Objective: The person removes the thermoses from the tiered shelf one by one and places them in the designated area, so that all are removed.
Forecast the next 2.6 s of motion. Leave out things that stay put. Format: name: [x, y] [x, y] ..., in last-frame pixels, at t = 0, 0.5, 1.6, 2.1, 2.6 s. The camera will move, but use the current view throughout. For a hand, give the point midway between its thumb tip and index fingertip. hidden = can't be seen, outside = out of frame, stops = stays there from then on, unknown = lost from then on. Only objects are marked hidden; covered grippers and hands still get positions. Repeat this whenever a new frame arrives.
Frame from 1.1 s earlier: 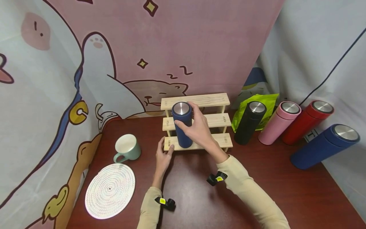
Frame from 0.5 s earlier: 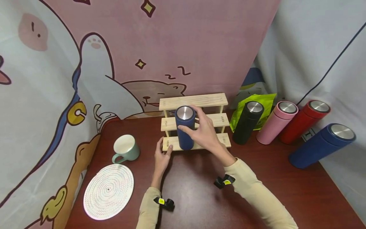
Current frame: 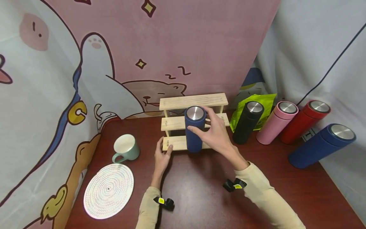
dark blue thermos with steel lid: [194, 129] [209, 131] [242, 134] [259, 138] [275, 140]
right hand: [197, 117] [214, 118] [253, 120] [272, 123] [293, 126]

